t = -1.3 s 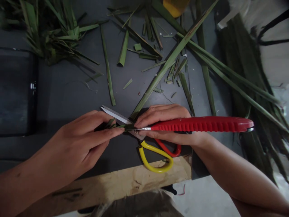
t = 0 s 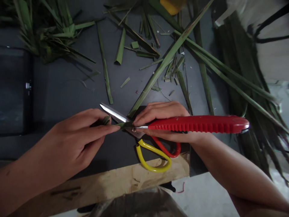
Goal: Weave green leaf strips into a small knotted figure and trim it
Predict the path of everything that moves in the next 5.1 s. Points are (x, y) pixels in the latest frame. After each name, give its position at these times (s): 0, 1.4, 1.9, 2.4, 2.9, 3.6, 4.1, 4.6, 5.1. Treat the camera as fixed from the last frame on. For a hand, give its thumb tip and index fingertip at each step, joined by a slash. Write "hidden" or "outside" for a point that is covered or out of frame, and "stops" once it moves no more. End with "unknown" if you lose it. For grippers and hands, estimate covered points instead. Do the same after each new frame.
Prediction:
red utility knife: (191, 124) (188, 121) (197, 141) (178, 157) (163, 170) (179, 158) (172, 165) stops
right hand: (141, 135)/(137, 132) (141, 134)/(138, 130) (142, 130)/(134, 127) (133, 137)/(129, 134) (131, 142)/(128, 137) (133, 134)/(131, 132) (130, 138)/(130, 134) (129, 139)/(128, 134) (129, 141)/(128, 135)

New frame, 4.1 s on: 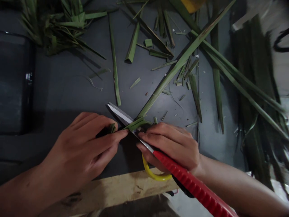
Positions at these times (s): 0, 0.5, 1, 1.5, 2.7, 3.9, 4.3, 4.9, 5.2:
red utility knife: (189, 182) (184, 180) (186, 180) (186, 181) (181, 175) (191, 175) (212, 171) (191, 172) (182, 173)
small woven leaf figure: (124, 128) (123, 127) (123, 127) (128, 124) stops
left hand: (114, 134)/(127, 134) (113, 133)/(126, 135) (114, 133)/(127, 134) (120, 130)/(126, 130) (121, 125)/(127, 128) (121, 129)/(129, 129) (121, 128)/(127, 131) (122, 126)/(128, 130) (121, 125)/(127, 130)
right hand: (139, 145)/(138, 140) (137, 145)/(137, 140) (138, 148)/(137, 142) (140, 146)/(136, 142) (139, 146)/(136, 142) (141, 144)/(138, 141) (144, 140)/(140, 138) (139, 145)/(137, 139) (140, 146)/(137, 139)

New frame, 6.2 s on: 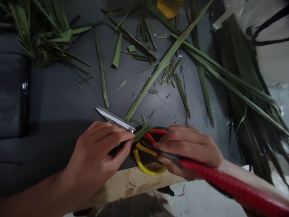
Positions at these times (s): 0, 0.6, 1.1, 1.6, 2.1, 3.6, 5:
red utility knife: (219, 180) (189, 171) (186, 167) (190, 169) (191, 165) (187, 164) (192, 167)
right hand: (160, 157)/(155, 151) (151, 152)/(145, 145) (150, 153)/(144, 145) (152, 149)/(147, 146) (153, 149)/(147, 145) (150, 146)/(145, 144) (149, 149)/(143, 143)

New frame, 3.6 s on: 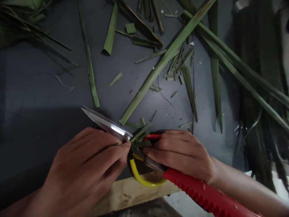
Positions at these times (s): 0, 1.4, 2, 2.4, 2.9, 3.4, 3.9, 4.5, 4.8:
red utility knife: (199, 190) (206, 196) (212, 200) (221, 200) (210, 201) (209, 201) (219, 206) (205, 201) (203, 200)
left hand: (123, 147)/(132, 154) (125, 148)/(131, 154) (122, 147)/(130, 156) (122, 147)/(129, 154) (123, 148)/(128, 157) (125, 148)/(128, 159) (126, 149)/(129, 159) stops
right hand: (150, 160)/(143, 155) (148, 164)/(141, 153) (154, 177)/(144, 157) (153, 174)/(145, 157) (149, 167)/(143, 157) (150, 170)/(144, 158) (153, 176)/(145, 158) (147, 167)/(142, 155) (149, 168)/(142, 156)

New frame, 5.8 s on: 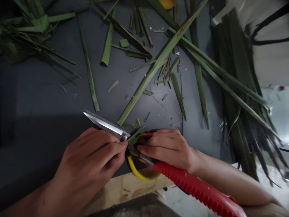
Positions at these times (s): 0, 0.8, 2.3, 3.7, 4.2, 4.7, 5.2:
red utility knife: (186, 182) (190, 182) (188, 183) (185, 199) (179, 197) (186, 197) (178, 193)
left hand: (125, 145)/(129, 152) (124, 146)/(127, 154) (125, 145)/(127, 153) (124, 147)/(126, 154) (121, 145)/(128, 152) (117, 149)/(129, 148) (117, 150)/(128, 149)
right hand: (145, 162)/(138, 153) (145, 162)/(139, 153) (147, 158)/(141, 154) (144, 164)/(146, 164) (141, 158)/(148, 166) (144, 155)/(149, 166) (141, 161)/(147, 165)

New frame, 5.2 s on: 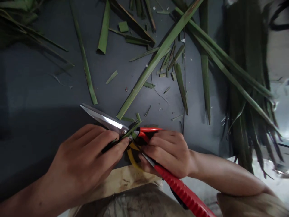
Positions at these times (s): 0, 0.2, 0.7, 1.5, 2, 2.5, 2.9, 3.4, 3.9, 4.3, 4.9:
red utility knife: (176, 186) (174, 187) (175, 187) (176, 191) (175, 189) (175, 189) (176, 186) (187, 183) (172, 184) (164, 184) (166, 179)
left hand: (116, 144)/(127, 143) (116, 145)/(128, 145) (117, 152)/(126, 147) (120, 151)/(126, 150) (121, 147)/(125, 151) (118, 149)/(126, 150) (116, 146)/(127, 146) stops

